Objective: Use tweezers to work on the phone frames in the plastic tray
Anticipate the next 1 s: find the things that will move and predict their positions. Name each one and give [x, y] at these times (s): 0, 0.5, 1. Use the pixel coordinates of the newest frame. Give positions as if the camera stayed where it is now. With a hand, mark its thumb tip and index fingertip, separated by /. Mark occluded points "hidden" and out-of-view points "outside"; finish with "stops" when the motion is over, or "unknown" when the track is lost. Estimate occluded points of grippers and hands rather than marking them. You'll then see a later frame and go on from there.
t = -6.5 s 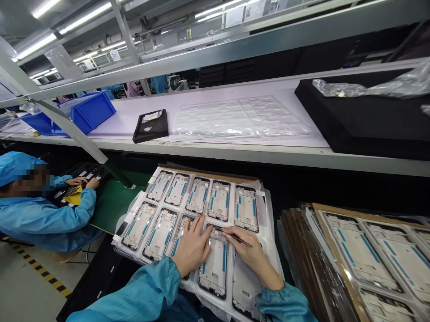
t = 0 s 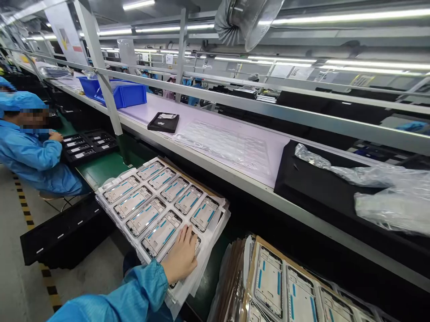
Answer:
phone frame with blue strips: [183, 257] [164, 234] [180, 259]
left hand: [192, 260]/[196, 238] [184, 237]/[192, 218] [179, 239]/[190, 228]

